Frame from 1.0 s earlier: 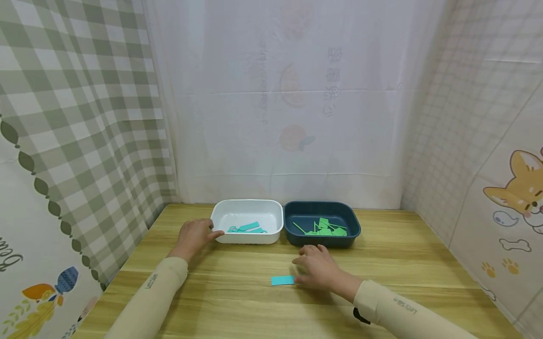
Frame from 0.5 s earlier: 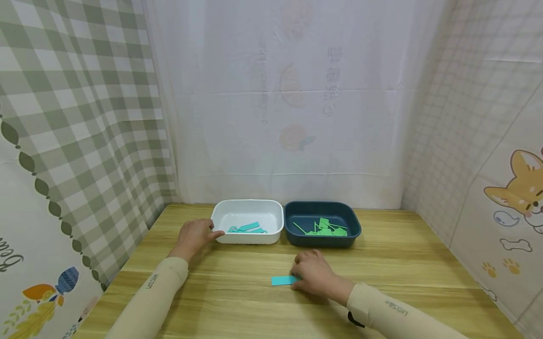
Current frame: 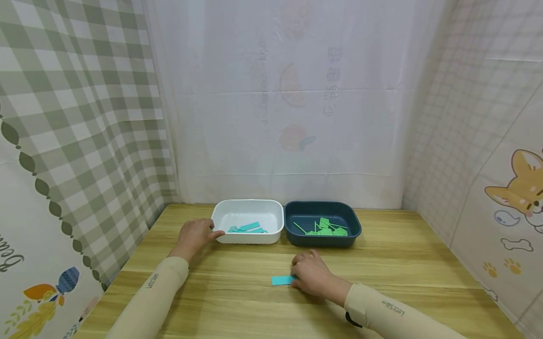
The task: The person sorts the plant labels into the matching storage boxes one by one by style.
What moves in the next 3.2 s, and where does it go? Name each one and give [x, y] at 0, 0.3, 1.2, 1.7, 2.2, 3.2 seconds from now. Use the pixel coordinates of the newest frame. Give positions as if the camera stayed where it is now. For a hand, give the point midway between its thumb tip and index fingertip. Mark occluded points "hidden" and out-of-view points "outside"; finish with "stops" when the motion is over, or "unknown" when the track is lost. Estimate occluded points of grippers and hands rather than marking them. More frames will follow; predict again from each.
teal rectangular plant label: [283, 281] [283, 281] [278, 269] [276, 243] [277, 224] hidden
right hand: [298, 285] [299, 285] [294, 273] [290, 250] [289, 232] unknown

